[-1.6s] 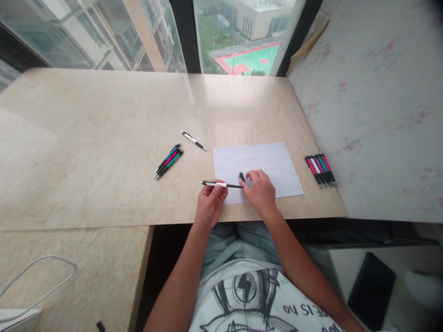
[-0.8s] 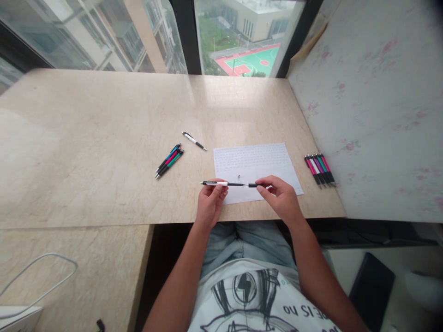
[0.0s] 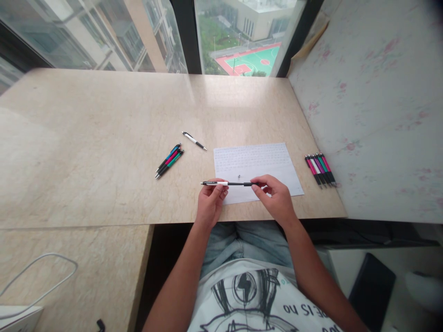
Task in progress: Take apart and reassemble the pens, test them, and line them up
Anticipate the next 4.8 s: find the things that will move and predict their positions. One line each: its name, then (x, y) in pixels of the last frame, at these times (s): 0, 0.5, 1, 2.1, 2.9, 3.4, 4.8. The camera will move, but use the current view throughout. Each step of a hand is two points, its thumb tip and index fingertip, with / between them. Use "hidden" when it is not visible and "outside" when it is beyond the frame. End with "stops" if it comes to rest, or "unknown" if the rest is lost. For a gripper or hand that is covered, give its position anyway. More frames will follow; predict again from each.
white and black pen: (221, 184) (222, 184) (224, 185) (221, 183) (224, 185) (225, 185) (232, 188)
small silver pen tip: (239, 177) (239, 177) (239, 177) (249, 184) (246, 185) (244, 188) hidden
left hand: (222, 184)/(221, 182) (223, 185)/(222, 182) (226, 187)/(226, 184) (222, 184)/(221, 182) (225, 186)/(224, 183) (228, 187)/(227, 185) (237, 191)/(232, 192)
right hand: (254, 186)/(251, 184) (253, 187)/(250, 184) (242, 188)/(238, 187) (250, 186)/(249, 184) (247, 184)/(246, 190) (246, 188)/(246, 193) (236, 194)/(230, 191)

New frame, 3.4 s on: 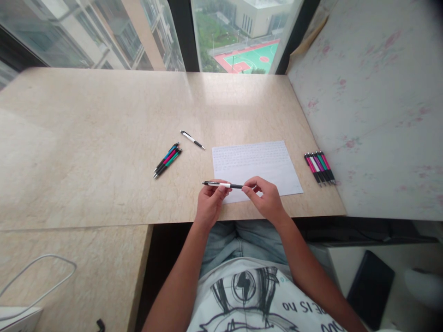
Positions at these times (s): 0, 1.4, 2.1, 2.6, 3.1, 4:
white and black pen: (224, 184) (231, 187) (259, 176) (262, 176) (266, 173) (252, 170)
left hand: (226, 187)/(226, 184) (235, 190)/(231, 191) (222, 184)/(225, 187) stops
right hand: (245, 187)/(245, 192) (235, 193)/(228, 190) (258, 179)/(273, 160) (261, 178)/(277, 160) (261, 175)/(270, 161) (235, 163)/(239, 166)

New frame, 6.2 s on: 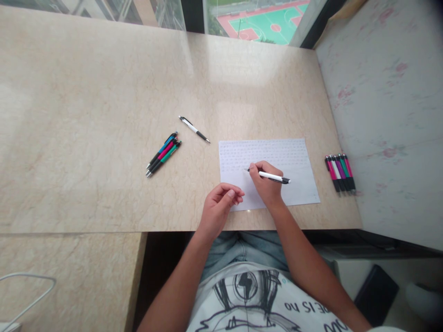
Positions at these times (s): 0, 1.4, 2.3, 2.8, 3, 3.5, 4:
white and black pen: (269, 176) (276, 173) (279, 178) (278, 173) (268, 173) (281, 170) (273, 181)
right hand: (253, 165)/(252, 174) (260, 160)/(256, 169) (270, 179)/(273, 160) (265, 164)/(259, 172) (255, 166)/(254, 176) (269, 161)/(263, 169) (266, 178)/(282, 154)

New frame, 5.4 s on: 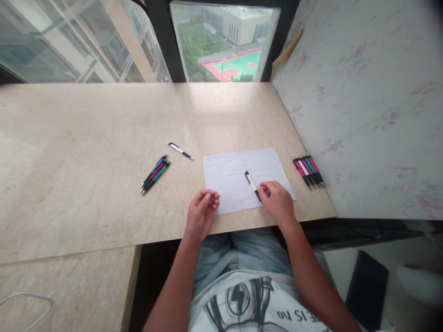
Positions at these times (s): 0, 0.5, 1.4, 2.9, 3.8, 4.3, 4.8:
white and black pen: (253, 185) (260, 180) (298, 172) stops
white and black pen: (181, 151) (181, 151) (181, 151) (186, 144) (218, 200) stops
left hand: (211, 196)/(213, 195) (211, 195)/(212, 195) (211, 195)/(213, 194) (189, 152)/(186, 147) (224, 202)/(221, 199) stops
right hand: (260, 188)/(259, 187) (266, 187)/(265, 188) (303, 179)/(303, 177) (244, 192)/(241, 194) (241, 199)/(241, 211) (238, 203)/(237, 201) (240, 202)/(237, 197)

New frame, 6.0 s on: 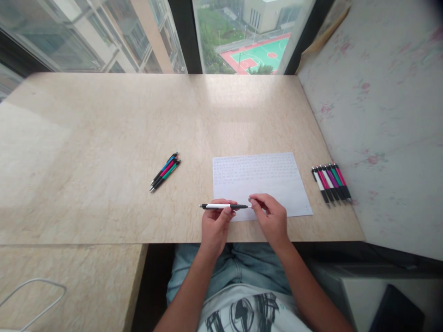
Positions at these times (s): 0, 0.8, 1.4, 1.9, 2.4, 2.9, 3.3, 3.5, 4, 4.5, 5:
white and black pen: (224, 207) (223, 207) (221, 205) (221, 205) (225, 206) (226, 207) (225, 209) (227, 210) (230, 213) (227, 209) (229, 208)
small silver pen tip: (250, 199) (241, 185) stops
black pen grip sleeve: hidden (237, 207) (259, 199) (245, 182) (244, 185) stops
left hand: (231, 207)/(228, 204) (229, 208)/(227, 205) (228, 206)/(226, 203) (227, 206)/(225, 202) (233, 208)/(231, 205) (234, 210)/(232, 206) (234, 212)/(232, 208) (236, 214)/(235, 210) (240, 216)/(239, 213) (234, 211)/(234, 208) (235, 211)/(235, 207)
right hand: (254, 201)/(249, 199) (251, 187)/(244, 184) (264, 202)/(260, 200) (249, 184)/(249, 179) (249, 207)/(248, 216) (251, 209)/(250, 216) (250, 212)/(248, 221) (251, 213)/(249, 225) (250, 217)/(245, 223) (246, 214)/(243, 217) (249, 210)/(249, 211)

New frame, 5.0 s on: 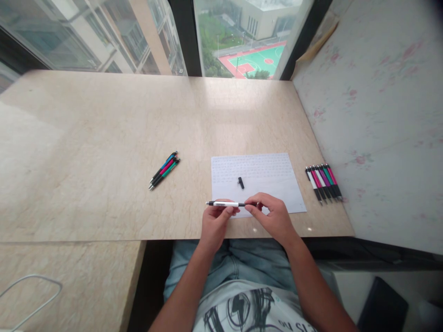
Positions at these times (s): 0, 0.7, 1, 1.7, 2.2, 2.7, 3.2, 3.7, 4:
thin black pen tube: hidden hidden hidden (243, 201) (241, 202) (247, 199) (261, 187) (244, 183) (244, 183)
left hand: (233, 207)/(233, 203) (230, 205)/(230, 201) (229, 205)/(229, 201) (227, 204)/(226, 201) stops
right hand: (247, 205)/(246, 207) (250, 203)/(249, 210) (251, 202)/(248, 209) (250, 205)/(248, 194) (249, 201)/(247, 197) (257, 201)/(255, 201) (269, 190)/(268, 189) (259, 192)/(256, 187) (254, 193)/(253, 191)

